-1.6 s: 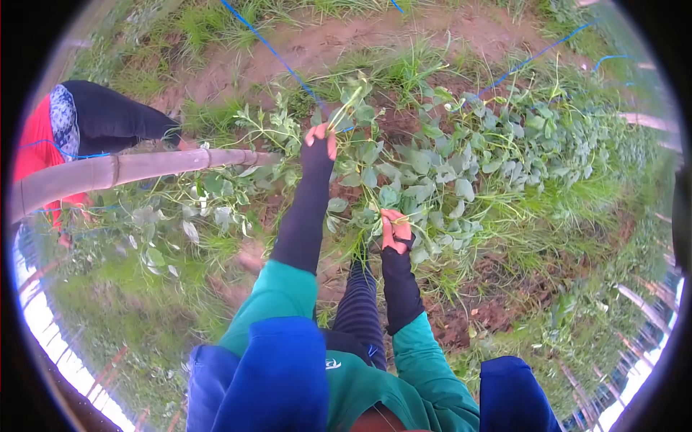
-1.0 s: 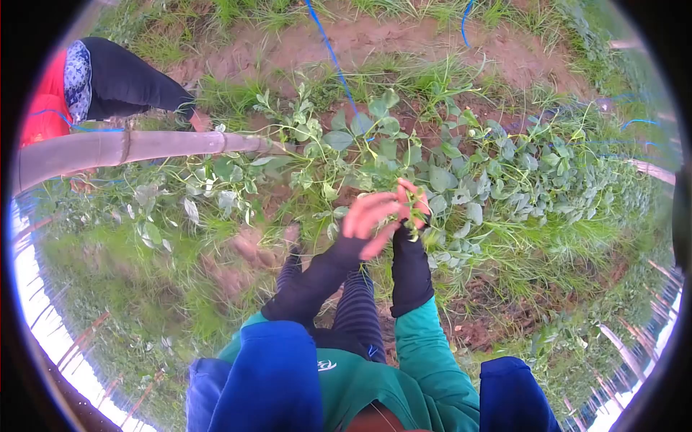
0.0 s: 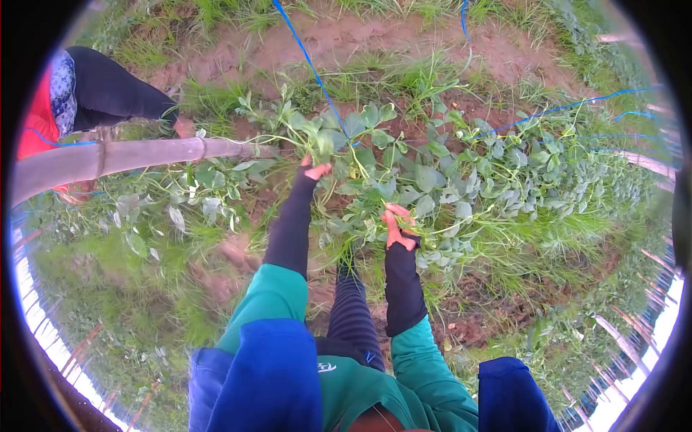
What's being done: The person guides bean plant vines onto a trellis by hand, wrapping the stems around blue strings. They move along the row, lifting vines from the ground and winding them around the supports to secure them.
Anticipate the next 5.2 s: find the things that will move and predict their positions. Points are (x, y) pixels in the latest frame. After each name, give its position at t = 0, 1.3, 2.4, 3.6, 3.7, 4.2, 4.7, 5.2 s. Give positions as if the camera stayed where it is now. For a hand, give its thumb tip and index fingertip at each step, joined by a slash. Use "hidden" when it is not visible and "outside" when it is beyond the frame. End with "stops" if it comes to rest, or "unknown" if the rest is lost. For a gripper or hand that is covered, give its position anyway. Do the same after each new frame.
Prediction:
leafy bean vine bunch: (370, 186) (386, 171) (389, 167) (402, 137) (396, 116) (368, 83) (336, 170) (342, 181)
blue trellis string: (310, 65) (310, 65) (310, 65) (310, 65) (310, 65) (226, 15) (252, 61) (288, 65)
left hand: (326, 164)/(310, 156) (375, 210)/(371, 199) (367, 168)/(361, 158) (376, 139)/(393, 123) (345, 127)/(352, 108) (365, 120)/(367, 110) (321, 192)/(327, 182) (342, 189)/(340, 182)
right hand: (387, 214)/(389, 207) (420, 179)/(420, 172) (416, 172)/(420, 166) (378, 141)/(376, 129) (385, 125)/(383, 118) (347, 102)/(352, 91) (339, 205)/(340, 184) (357, 226)/(373, 191)

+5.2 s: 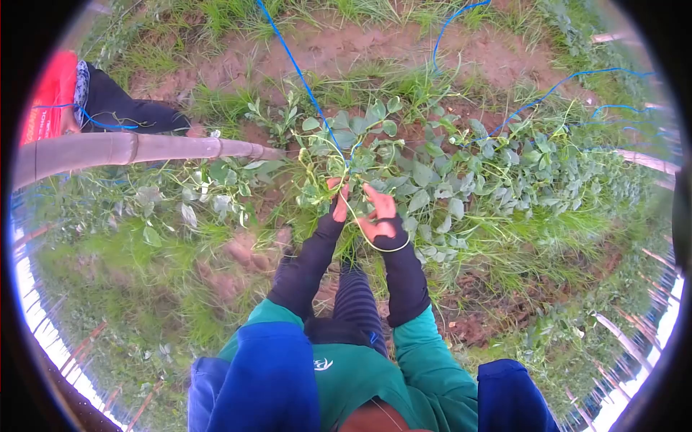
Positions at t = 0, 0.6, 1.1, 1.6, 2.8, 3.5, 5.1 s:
leafy bean vine bunch: (344, 178) (372, 174) (374, 168) (383, 152) (336, 147) (331, 119) (310, 121)
blue trellis string: (299, 76) (317, 65) (317, 65) (317, 65) outside hidden hidden
left hand: (344, 186)/(343, 179) (357, 187)/(354, 165) (351, 175)/(352, 166) (295, 96)/(298, 86) (336, 205)/(347, 203) (296, 174)/(294, 165) (419, 233)/(412, 227)
right hand: (357, 216)/(371, 184) (376, 196)/(378, 188) (406, 186)/(399, 179) (402, 151)/(401, 144) (334, 196)/(338, 172) (312, 207)/(312, 174) (320, 275)/(328, 269)

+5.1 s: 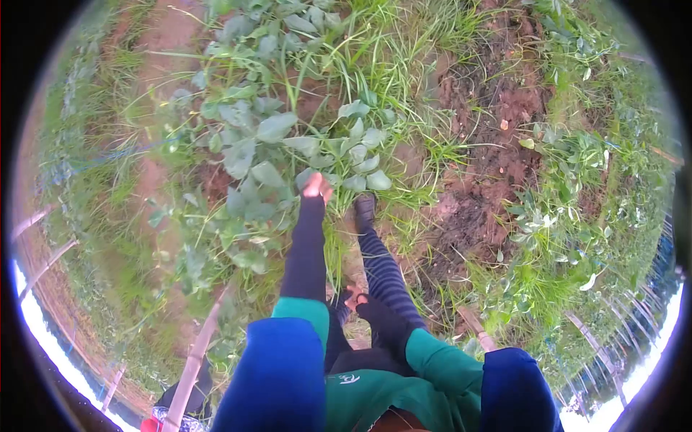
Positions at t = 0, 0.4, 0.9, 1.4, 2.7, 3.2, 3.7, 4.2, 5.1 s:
bean vine with pale broad leaves: (292, 146) (310, 132) (266, 144) (208, 165) (75, 214) (91, 249) (48, 252) hidden (53, 218)
blue trellis string: (103, 160) (103, 160) (103, 160) (103, 160) (57, 186) (76, 192) (55, 182) (28, 183) hidden
left hand: (318, 175)/(318, 173) (278, 147)/(287, 142) (270, 185)/(267, 175) (223, 230)/(213, 214) (36, 205)/(41, 208) (91, 258)/(95, 261) (42, 296)/(43, 295) unknown
right hand: (341, 300)/(342, 284) (367, 244)/(357, 241) (373, 115)/(355, 113) (320, 149)/(316, 134) (55, 225)/(61, 224) (77, 267)/(85, 253) (45, 230)/(53, 227) unknown

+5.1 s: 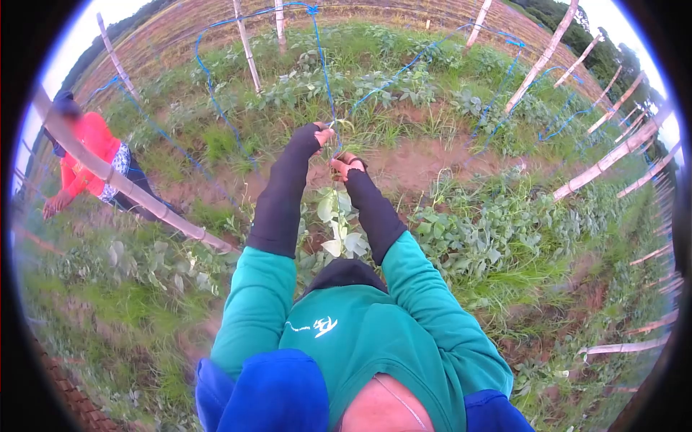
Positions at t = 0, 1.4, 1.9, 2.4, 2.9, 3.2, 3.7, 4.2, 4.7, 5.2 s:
bean vine with pale broad leaves: (337, 205) (344, 203) (343, 207) (342, 208) (339, 214) (338, 211) (337, 217) (343, 212) (334, 253) (334, 253)
blue trellis string: (327, 81) (323, 71) (318, 71) (315, 72) (312, 76) (304, 71) (300, 58) (335, 72) (324, 76) (313, 80)
loose blue string end: (391, 78) (409, 88) (404, 97) (402, 81) (387, 53) (390, 59) (385, 41) (393, 68) (382, 21) (343, 112)
left hand: (330, 131)/(324, 132) (355, 134)/(355, 124) (327, 113)/(323, 118) (337, 125)/(336, 122) (300, 120)/(302, 117) (300, 121)/(295, 114) (329, 116)/(327, 107) (326, 113)/(326, 110) (358, 54)/(358, 43) (228, 261)/(228, 256)
right hand: (331, 159)/(333, 155) (356, 144)/(359, 128) (336, 132)/(341, 118) (331, 135)/(328, 137) (334, 129)/(327, 138) (327, 134)/(324, 117) (345, 126)/(344, 120) (339, 124)/(334, 121) (410, 56)/(411, 46) (456, 355)/(454, 353)

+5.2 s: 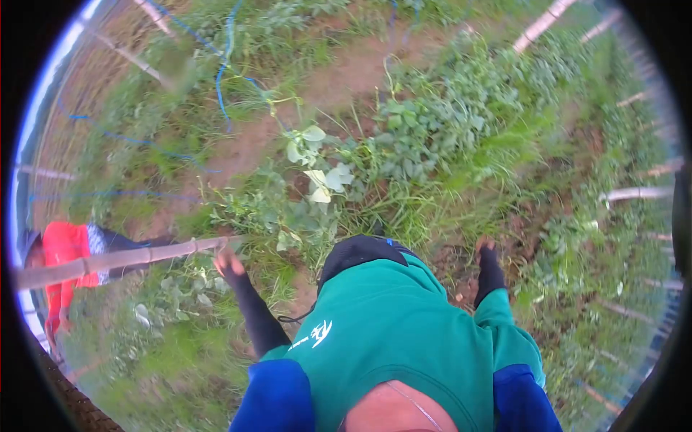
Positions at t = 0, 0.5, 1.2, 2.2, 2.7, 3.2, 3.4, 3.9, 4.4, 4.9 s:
long-stemmed bean vine bunch: (395, 151) (395, 151) (395, 151) (406, 157) (394, 158) (375, 172) (367, 183) (368, 177) (383, 163) (394, 141)
left hand: (225, 257)/(222, 252) (293, 263)/(293, 260) (393, 230)/(392, 228) (421, 180)/(421, 182) (406, 200)/(410, 194) (393, 215)/(397, 207) (377, 233)/(376, 230) (401, 248)/(400, 249) (402, 189)/(400, 181) (400, 173)/(404, 166)
right hand: (484, 237)/(480, 235) (441, 257)/(441, 253) (466, 242)/(464, 237) (450, 259)/(459, 247) (439, 225)/(442, 223) (474, 129)/(469, 128) (502, 130)/(499, 129) (427, 137)/(424, 136) (404, 161)/(399, 157) (435, 150)/(432, 149)

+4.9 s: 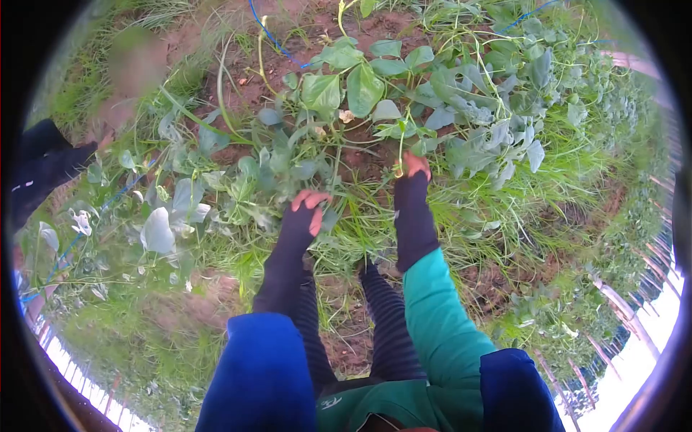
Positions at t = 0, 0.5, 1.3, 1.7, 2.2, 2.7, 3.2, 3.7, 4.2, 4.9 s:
long-stemmed bean vine bunch: (287, 167) (287, 167) (320, 167) (285, 191) (282, 200) (283, 222) (303, 231) (327, 197) (316, 234) (321, 244)
bushy bean vine: (481, 124) (481, 124) (481, 124) (501, 99) (493, 105) stops
left hand: (316, 208)/(327, 199) (314, 200)/(317, 185) (305, 227)/(290, 185) (227, 288)/(230, 269) (182, 306)/(188, 284) (212, 352)/(212, 330) (416, 398)/(434, 394) (294, 249)/(297, 246) (330, 312)/(341, 307) (331, 296)/(337, 306)
right hand: (418, 159)/(415, 149) (371, 144)/(370, 130) (399, 154)/(391, 142) (462, 90)/(460, 75) (347, 220)/(348, 206) (365, 253)/(358, 243) (412, 300)/(400, 291) (418, 302)/(413, 295) (349, 349)/(352, 342) (338, 354)/(334, 343)

